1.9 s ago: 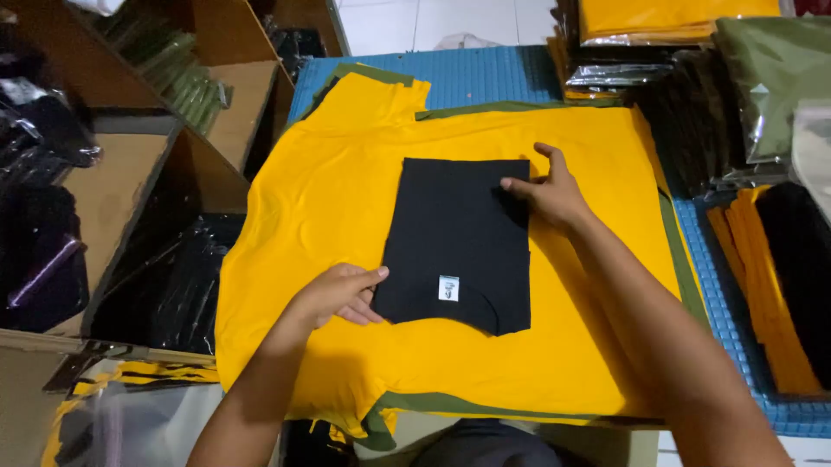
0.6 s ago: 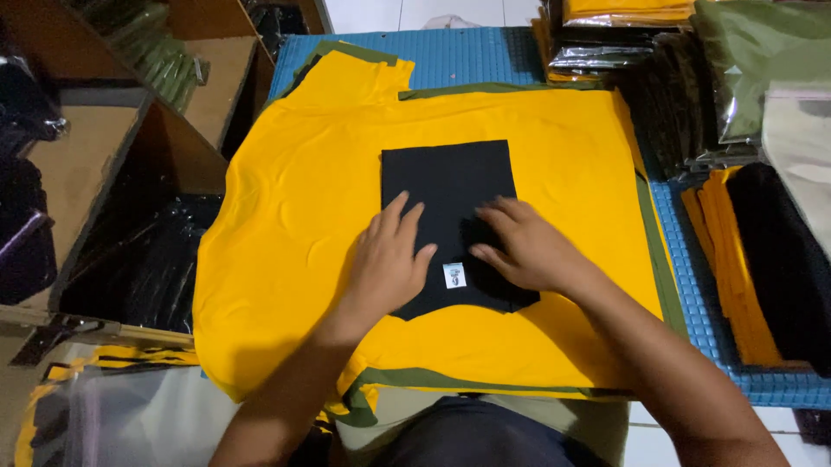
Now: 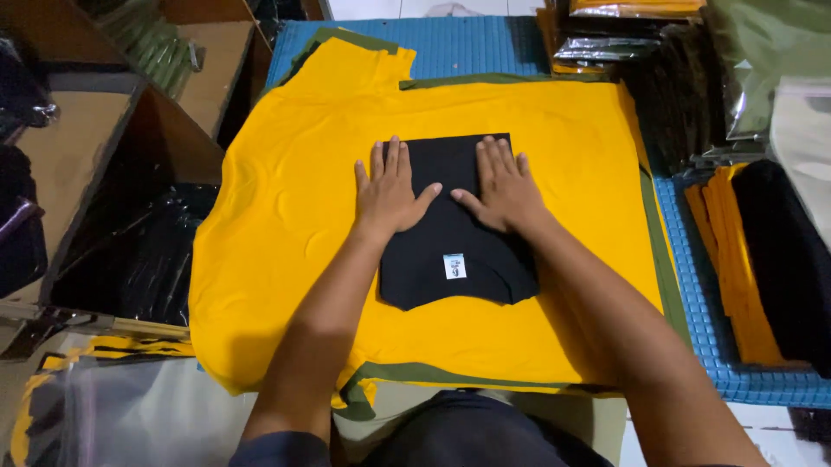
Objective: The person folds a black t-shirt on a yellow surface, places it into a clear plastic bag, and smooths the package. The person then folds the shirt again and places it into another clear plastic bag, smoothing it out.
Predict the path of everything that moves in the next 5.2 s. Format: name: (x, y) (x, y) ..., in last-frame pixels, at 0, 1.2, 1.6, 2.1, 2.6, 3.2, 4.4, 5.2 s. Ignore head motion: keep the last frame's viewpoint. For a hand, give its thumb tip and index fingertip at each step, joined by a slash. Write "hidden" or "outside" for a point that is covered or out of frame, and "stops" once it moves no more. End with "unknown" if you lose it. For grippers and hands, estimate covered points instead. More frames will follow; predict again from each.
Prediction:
left hand: (438, 183)/(403, 146) (435, 181)/(399, 154) (446, 248)/(434, 207) (438, 285)/(411, 230) (423, 315)/(398, 260) (468, 349)/(457, 281) (446, 184)/(438, 140) (446, 216)/(434, 171)
right hand: (450, 192)/(479, 145) (483, 173)/(516, 137) (450, 244)/(458, 198) (491, 304)/(508, 225) (512, 313)/(521, 244) (481, 330)/(468, 275) (444, 181)/(451, 142) (452, 213)/(454, 168)

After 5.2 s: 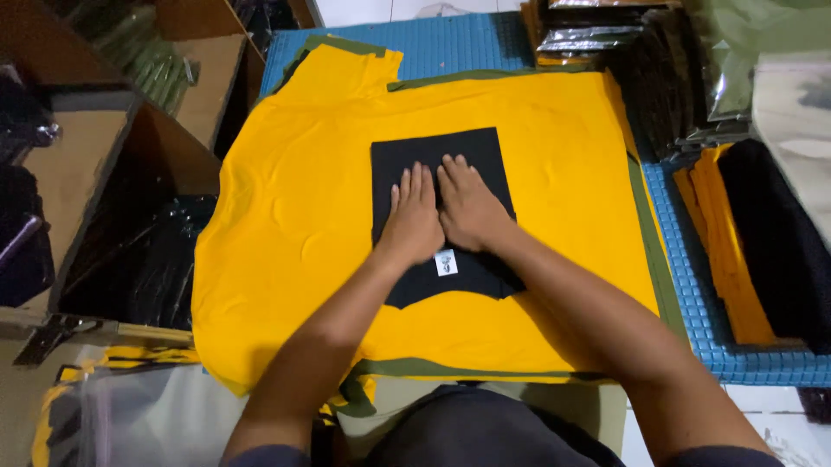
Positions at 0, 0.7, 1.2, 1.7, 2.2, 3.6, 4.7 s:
clear plastic bag: (796, 132) (796, 132) outside outside (537, 122) (429, 150) (433, 150)
left hand: (436, 213)/(423, 170) (384, 199)/(364, 183) (469, 214)/(455, 173) (470, 215)/(456, 178) (384, 170)/(415, 159) (374, 184)/(364, 168) (366, 187)/(358, 170)
right hand: (443, 211)/(443, 167) (519, 198)/(532, 174) (784, 146)/(808, 131) (743, 160)/(743, 172) (461, 204)/(463, 201) (500, 189)/(513, 155) (485, 210)/(484, 170)

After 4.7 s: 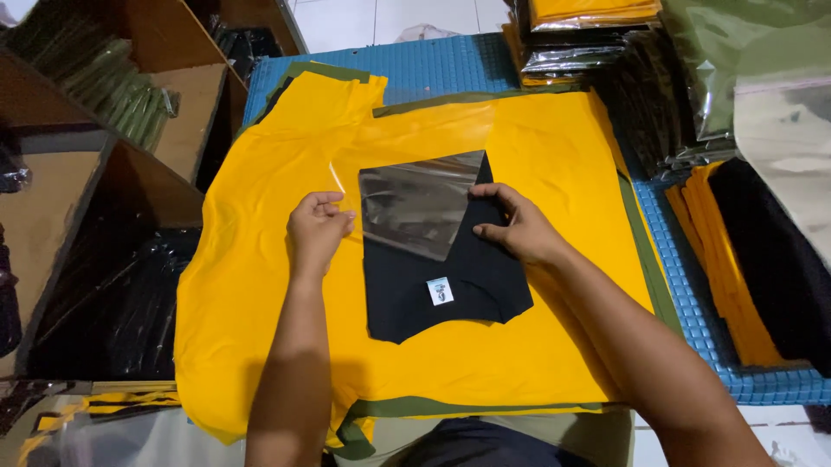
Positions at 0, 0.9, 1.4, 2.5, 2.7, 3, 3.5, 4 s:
black t-shirt: (439, 243) (485, 238) stops
clear plastic bag: (418, 179) (437, 184) (450, 168) (450, 183) (457, 180) (443, 186) (476, 228) (522, 221)
left hand: (351, 217)/(342, 199) (382, 223)/(374, 202) (419, 234)/(413, 207) (434, 247)/(431, 221) (435, 248)/(431, 218) (445, 258)/(428, 228) (391, 199)/(436, 207) (438, 255)/(496, 245)
right hand: (475, 234)/(472, 193) (469, 224)/(466, 193) (427, 237)/(423, 213) (437, 225)/(433, 208) (446, 214)/(444, 208) (459, 210)/(455, 198) (483, 221)/(480, 186) (539, 213)/(520, 162)

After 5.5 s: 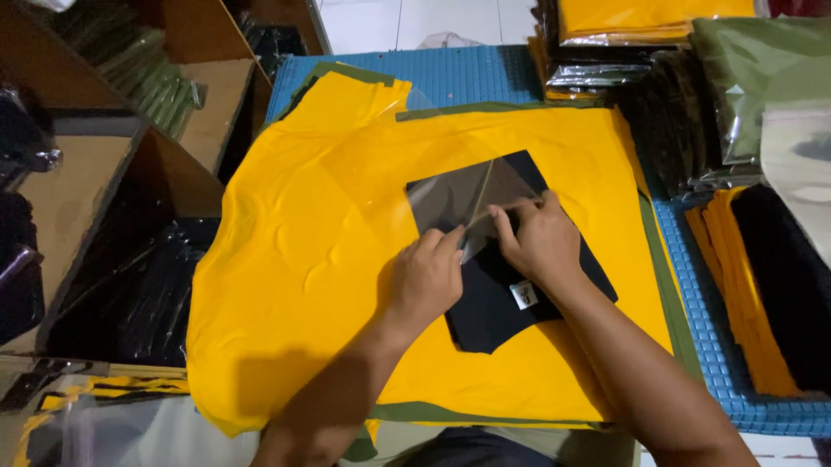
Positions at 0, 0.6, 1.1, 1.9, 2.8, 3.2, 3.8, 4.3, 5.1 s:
clear plastic bag: (422, 184) (430, 178) (448, 196) (469, 223) (464, 238) (472, 231) (453, 240) stops
left hand: (461, 253)/(462, 231) (457, 241)/(463, 230) (478, 249)/(478, 256) (516, 342)/(546, 324) (368, 187)/(377, 202) (373, 196)/(377, 209) (328, 176)/(329, 170) (319, 168)/(324, 159) (303, 178)/(307, 176)
right hand: (492, 211)/(509, 213) (454, 235)/(473, 244) (444, 263)/(436, 228) (400, 193)/(408, 145) (386, 199)/(398, 150) (423, 171)/(438, 131) (376, 228)/(355, 206) (386, 233)/(360, 216) (384, 246)/(369, 209)

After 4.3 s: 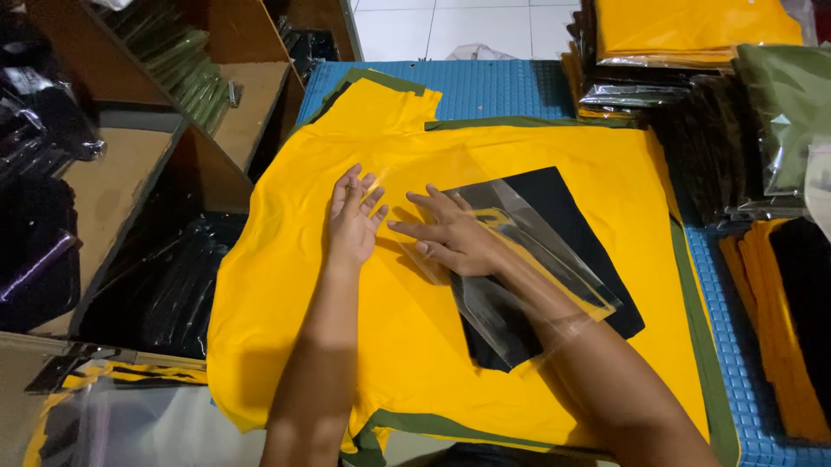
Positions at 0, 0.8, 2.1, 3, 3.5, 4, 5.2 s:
black t-shirt: (534, 265) (534, 265) (534, 265) (525, 264) (530, 263) (547, 266) (583, 263)
clear plastic bag: (483, 257) (480, 251) (430, 196) (427, 164) (411, 180) (407, 194) (409, 197)
left hand: (353, 176)/(358, 167) (336, 185)/(339, 182) (473, 304)/(496, 220) (410, 198)/(412, 224) (343, 195)/(370, 207) (351, 235)/(365, 253) (526, 270)/(507, 236)
right hand: (417, 246)/(391, 227) (412, 258)/(400, 220) (440, 266)/(437, 216) (545, 224)/(593, 194) (549, 233)/(583, 206) (583, 236)/(573, 207) (619, 270)/(611, 216)

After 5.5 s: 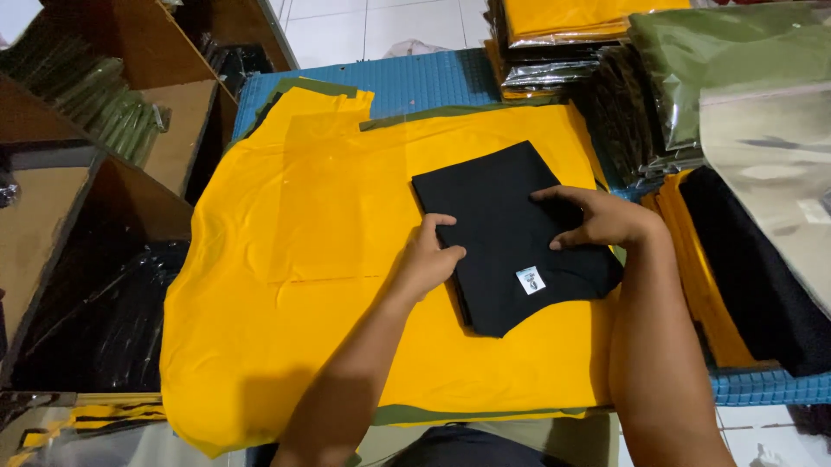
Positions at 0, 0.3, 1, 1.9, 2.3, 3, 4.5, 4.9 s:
black t-shirt: (513, 236) (511, 234) (508, 223) (505, 226) (507, 227) (512, 260) (495, 282) (494, 287)
left hand: (459, 250)/(448, 224) (476, 252)/(453, 204) (509, 238)/(485, 182) (489, 250)/(466, 175) (467, 218)/(441, 172) (431, 237)/(423, 230) (433, 239)/(431, 216) (441, 211)/(442, 213)
right hand: (550, 247)/(534, 195) (548, 234)/(537, 194) (536, 247)/(496, 196) (487, 231)/(496, 196) (504, 240)/(496, 195) (528, 264)/(497, 235) (502, 285)/(439, 240) (466, 276)/(427, 237)

